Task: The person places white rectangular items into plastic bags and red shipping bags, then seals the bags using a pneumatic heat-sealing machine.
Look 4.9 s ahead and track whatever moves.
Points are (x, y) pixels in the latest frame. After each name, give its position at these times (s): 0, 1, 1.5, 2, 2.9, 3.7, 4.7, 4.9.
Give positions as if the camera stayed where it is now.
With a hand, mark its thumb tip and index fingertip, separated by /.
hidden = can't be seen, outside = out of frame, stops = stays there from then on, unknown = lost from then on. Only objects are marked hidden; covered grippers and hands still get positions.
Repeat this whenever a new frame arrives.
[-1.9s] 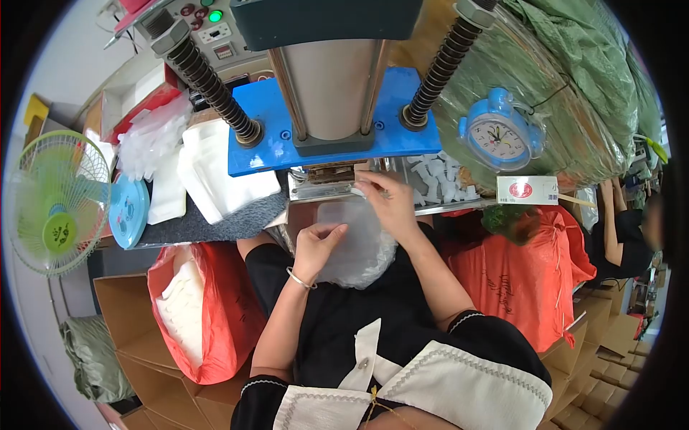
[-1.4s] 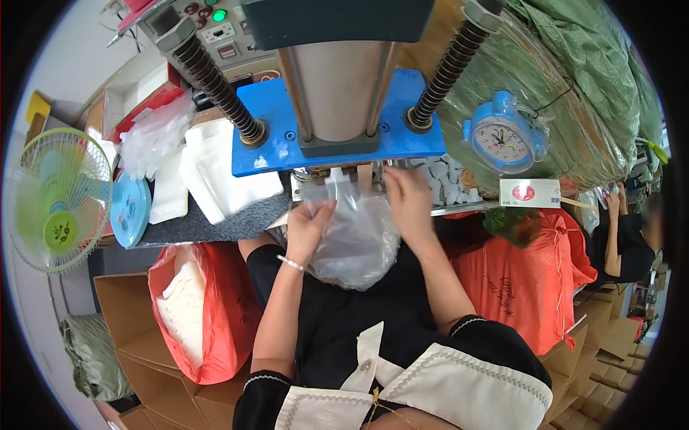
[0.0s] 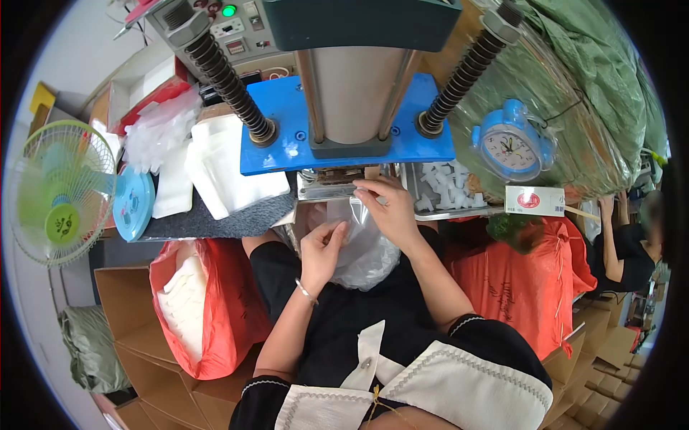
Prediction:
clear plastic pouch: hidden (263, 216) (339, 227) (345, 218) (343, 205) hidden hidden hidden
clear plastic pouch: hidden hidden hidden hidden (311, 222) (353, 217) hidden hidden
clear plastic pouch: hidden hidden hidden hidden hidden hidden (344, 235) (348, 214)
small white plastic spout: hidden hidden (362, 205) (349, 183) hidden hidden hidden hidden
small white plastic spout: hidden hidden hidden hidden hidden hidden (352, 201) (343, 175)
left hand: (343, 226)/(343, 229) (278, 224)/(275, 222) (340, 234)/(335, 236) (338, 216)/(342, 223) (310, 237)/(303, 237) (340, 196)/(342, 204) (344, 229)/(345, 232) (335, 205)/(337, 214)
right hand: (360, 194)/(359, 185) (415, 167)/(422, 162) (375, 204)/(366, 198) (381, 191)/(384, 184) (374, 202)/(369, 186) (418, 179)/(420, 171) (353, 199)/(353, 190) (394, 176)/(395, 167)

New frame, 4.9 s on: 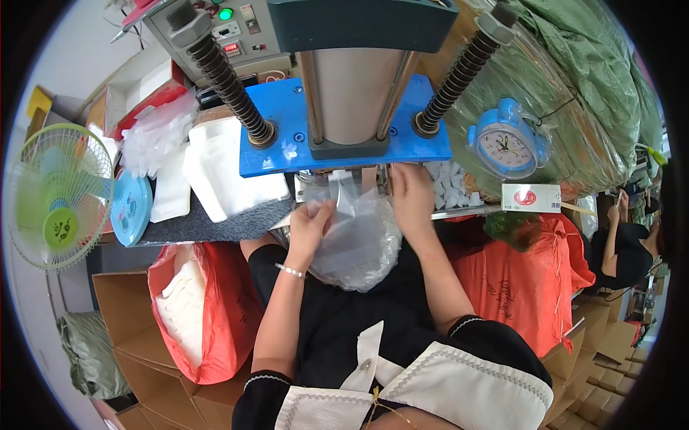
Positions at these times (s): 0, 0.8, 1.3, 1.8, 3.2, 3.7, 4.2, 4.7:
clear plastic pouch: hidden (325, 228) (343, 231) (354, 225) hidden hidden hidden hidden
clear plastic pouch: hidden hidden hidden hidden hidden (260, 224) (342, 232) (343, 216)
small white plastic spout: hidden (392, 193) (352, 202) hidden hidden hidden hidden hidden
small white plastic spout: hidden hidden hidden hidden hidden (412, 186) (350, 204) (345, 196)
left hand: (333, 206)/(335, 216) (309, 243)/(303, 242) (348, 232)/(346, 233) (325, 202)/(321, 203) (329, 194)/(333, 204) (283, 231)/(275, 227) (341, 228)/(339, 230) (293, 198)/(263, 183)
right hand: (391, 176)/(392, 168) (397, 194)/(398, 181) (355, 200)/(356, 190) (408, 171)/(410, 162) (414, 183)/(418, 175) (412, 183)/(416, 178) (352, 196)/(354, 186) (411, 173)/(414, 163)

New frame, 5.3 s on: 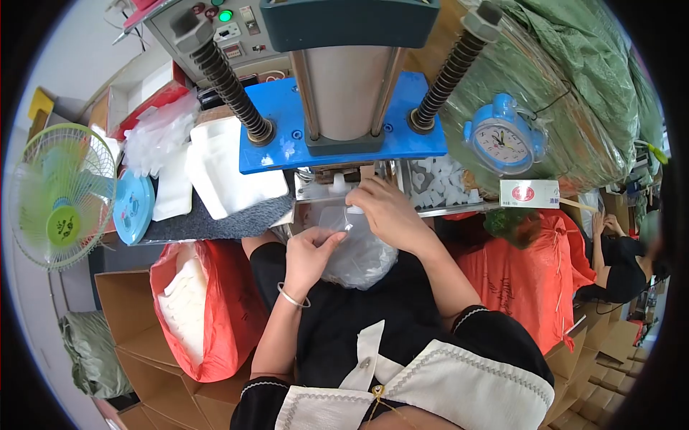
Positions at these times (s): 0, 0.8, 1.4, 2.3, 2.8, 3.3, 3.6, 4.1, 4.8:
clear plastic pouch: (338, 230) (346, 223) (347, 219) hidden hidden hidden hidden hidden hidden
clear plastic pouch: hidden hidden hidden hidden hidden (263, 215) (284, 224) (347, 229) (343, 214)
small white plastic spout: (353, 209) (354, 192) hidden hidden hidden hidden hidden hidden hidden
small white plastic spout: hidden hidden hidden hidden hidden hidden hidden (354, 199) (345, 180)
left hand: (340, 237)/(333, 236) (343, 221)/(344, 223) (290, 204)/(266, 186) (343, 226)/(343, 229) (332, 198)/(333, 206) (297, 222)/(281, 204) (288, 233)/(283, 238) (343, 228)/(340, 230) (335, 210)/(337, 217)
right hand: (361, 205)/(356, 200) (364, 191)/(361, 185) (410, 175)/(418, 170) (358, 190)/(355, 180) (404, 169)/(405, 159) (413, 174)/(412, 161) (420, 178)/(418, 168) (362, 197)/(351, 188) (372, 190)/(370, 179)

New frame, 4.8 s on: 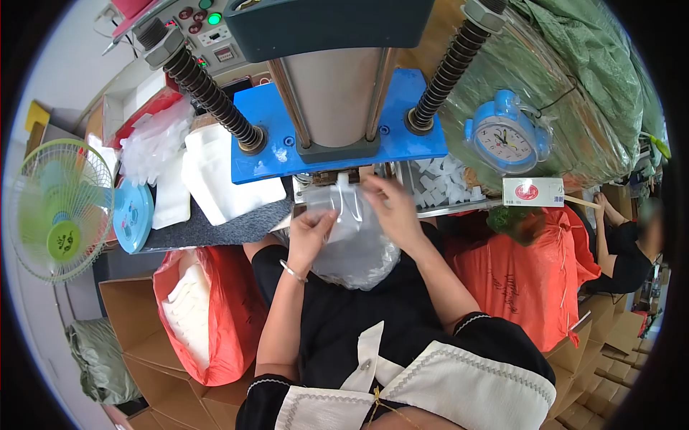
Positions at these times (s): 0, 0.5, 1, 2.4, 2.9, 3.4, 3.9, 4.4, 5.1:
clear plastic pouch: hidden hidden hidden (337, 226) (351, 217) (341, 219) hidden hidden hidden
clear plastic pouch: hidden hidden hidden hidden hidden (285, 229) (345, 224) (342, 218) hidden
small white plastic spout: hidden hidden hidden hidden hidden (379, 195) (349, 190) hidden hidden
left hand: (334, 213)/(337, 219) (289, 205)/(262, 191) (330, 236)/(322, 235) (343, 234)/(338, 236) (336, 198)/(333, 203) (293, 238)/(287, 239) (333, 217)/(335, 222) (291, 212)/(266, 197) (321, 239)/(314, 241)
right hand: (371, 192)/(368, 181) (413, 166)/(416, 156) (356, 201)/(353, 186) (363, 197)/(352, 188) (413, 169)/(411, 156) (386, 201)/(384, 190) (370, 190)/(367, 176) (417, 174)/(415, 158) (424, 164)/(430, 157)

